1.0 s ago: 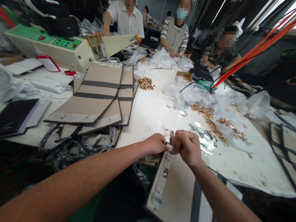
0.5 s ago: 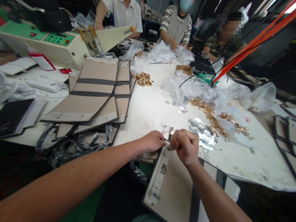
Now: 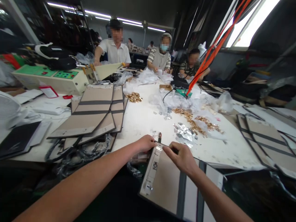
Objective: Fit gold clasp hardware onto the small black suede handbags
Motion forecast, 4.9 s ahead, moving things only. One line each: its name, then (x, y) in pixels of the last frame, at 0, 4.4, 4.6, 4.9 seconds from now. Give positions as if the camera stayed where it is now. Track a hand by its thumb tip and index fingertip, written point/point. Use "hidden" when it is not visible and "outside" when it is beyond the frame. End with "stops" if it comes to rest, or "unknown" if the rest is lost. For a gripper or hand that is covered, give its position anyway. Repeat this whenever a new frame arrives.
black handbag panel with beige lining: (178, 185) (283, 143) stops
black handbag panel with beige lining: (89, 110) (130, 166) (134, 168) (135, 171)
small hand tool with taped handle: (174, 149) hidden (215, 216) (201, 190)
left hand: (159, 144)/(155, 146) (162, 157)/(155, 149) (175, 168)/(168, 160) (166, 163)/(163, 158)

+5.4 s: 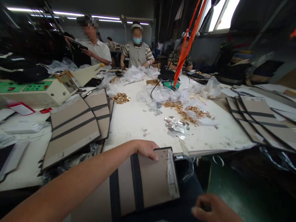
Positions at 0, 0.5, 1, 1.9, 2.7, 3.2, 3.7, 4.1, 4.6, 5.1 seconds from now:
black handbag panel with beige lining: (126, 185) (124, 189) (124, 182) (122, 182) (127, 188) (129, 188) (127, 179) (126, 179) (125, 184) (127, 189)
small hand tool with taped handle: (188, 174) (181, 165) (176, 158) (172, 152) (170, 148) (171, 152) (169, 153) (171, 144) (173, 130) (168, 142)
left hand: (158, 163)/(158, 160) (156, 166)/(167, 148) (153, 155)/(166, 142) (159, 154)/(161, 145) (161, 148)/(162, 146) (161, 157)/(161, 148) (159, 156)/(162, 148) (157, 158)/(160, 148) (159, 160)/(160, 148) (160, 160)/(160, 148)
right hand: (189, 204)/(198, 215) (175, 164)/(171, 161) (170, 155)/(167, 154) (167, 151)/(165, 147) (166, 147)/(164, 146) (167, 150)/(164, 147) (168, 152)/(163, 149) (169, 143)/(167, 142) (171, 133)/(171, 134) (165, 148)/(164, 150)

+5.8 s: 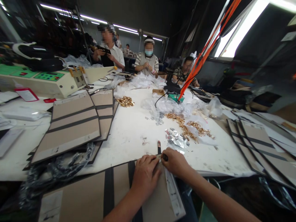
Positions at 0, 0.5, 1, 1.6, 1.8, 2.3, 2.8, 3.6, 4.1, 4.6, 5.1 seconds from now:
black handbag panel with beige lining: (119, 194) (120, 189) (119, 198) (120, 202) (120, 203) (120, 203) (120, 200) (121, 200) (121, 200) (122, 202) (122, 204)
small hand tool with taped handle: (165, 157) (175, 140) (175, 137) (185, 149) (179, 176) (177, 180) (180, 161) (166, 152) (163, 154) (158, 150) (159, 158)
narrow silver backing plate: (159, 157) (162, 160) (163, 160) (163, 161) (162, 161) (162, 163) (162, 160) stops
square silver backing plate: hidden hidden hidden (175, 154) (170, 178) (168, 181) stops
left hand: (159, 168)/(162, 159) (159, 162)/(160, 162) (161, 163)/(161, 163) (162, 163)/(161, 163) (162, 163)/(161, 163) (162, 163)/(161, 163) (161, 162)/(161, 163) (162, 162)/(161, 162) (156, 158)/(152, 157) (154, 155)/(151, 157) (157, 156)/(152, 157)
right hand: (164, 159)/(162, 159) (173, 142)/(171, 140) (173, 142)/(173, 141) (175, 154)/(175, 152) (171, 180)/(170, 179) (170, 180)/(170, 178) (186, 143)/(186, 154) (169, 134)/(172, 146) (162, 139)/(166, 150) (149, 149)/(158, 158) (161, 144)/(166, 157)

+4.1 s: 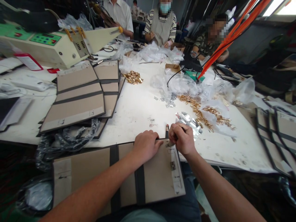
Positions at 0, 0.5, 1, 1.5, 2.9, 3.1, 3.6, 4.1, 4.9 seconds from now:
black handbag panel with beige lining: (124, 176) (125, 177) (125, 179) (126, 176) (125, 176) (123, 183) (127, 178) (126, 174) (123, 174)
small hand tool with taped handle: (172, 141) (167, 137) (167, 146) (173, 144) (201, 190) hidden hidden hidden (183, 157)
left hand: (161, 142)/(157, 141) (160, 139)/(157, 140) (163, 141)/(157, 141) (163, 140)/(158, 140) (172, 210)/(177, 172) (175, 220)/(177, 175) (170, 209)/(177, 171) (167, 199)/(175, 166) (168, 202)/(173, 164)
right hand: (172, 124)/(175, 137) (156, 134)/(166, 145) (171, 130)/(175, 145) (173, 133)/(176, 147) (189, 183)/(190, 192) (178, 181)/(175, 169) (181, 176)/(175, 171) (179, 170)/(174, 167) (200, 139)/(199, 151)

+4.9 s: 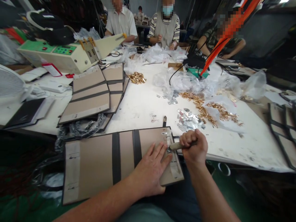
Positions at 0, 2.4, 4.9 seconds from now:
black handbag panel with beige lining: (126, 162) hidden (179, 176)
small hand tool with taped handle: (179, 146) (236, 180) hidden
narrow silver backing plate: (165, 134) hidden (141, 181)
square silver backing plate: (169, 150) hidden (148, 159)
right hand: (196, 129)/(196, 140) (239, 192)/(204, 132) unknown

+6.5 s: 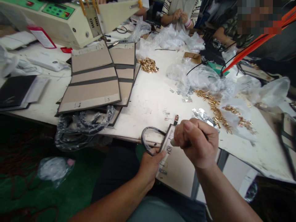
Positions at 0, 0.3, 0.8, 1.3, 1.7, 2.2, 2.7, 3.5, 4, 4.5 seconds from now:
black handbag panel with beige lining: (206, 173) (204, 174) (211, 177) (209, 184) (205, 181) (204, 175) (203, 176) (197, 175) (193, 177) (194, 179)
small hand tool with taped handle: (175, 142) (172, 144) (184, 153) (180, 145) (180, 138) (182, 151) (184, 149) (202, 125) (196, 143) (183, 133)
square silver backing plate: (169, 150) (167, 151) (169, 154) (166, 158) (165, 155) (164, 151) stops
narrow silver backing plate: hidden hidden hidden hidden hidden hidden hidden (193, 126) (177, 133) (172, 133)
left hand: (169, 151)/(165, 154) (168, 151)/(166, 154) (170, 154)/(165, 155) (155, 159)/(146, 150) (171, 143)/(175, 134) (166, 141)/(172, 132) (165, 141)/(172, 132) (166, 144)/(172, 132) stops
right hand: (178, 128)/(181, 146) (169, 133)/(175, 150) (187, 138)/(187, 155) (177, 142)/(175, 142) (177, 138)/(177, 139) (176, 142)/(174, 141) (176, 146)/(173, 142) (195, 127)/(194, 126) (181, 134)/(181, 135) (176, 136)/(174, 137)

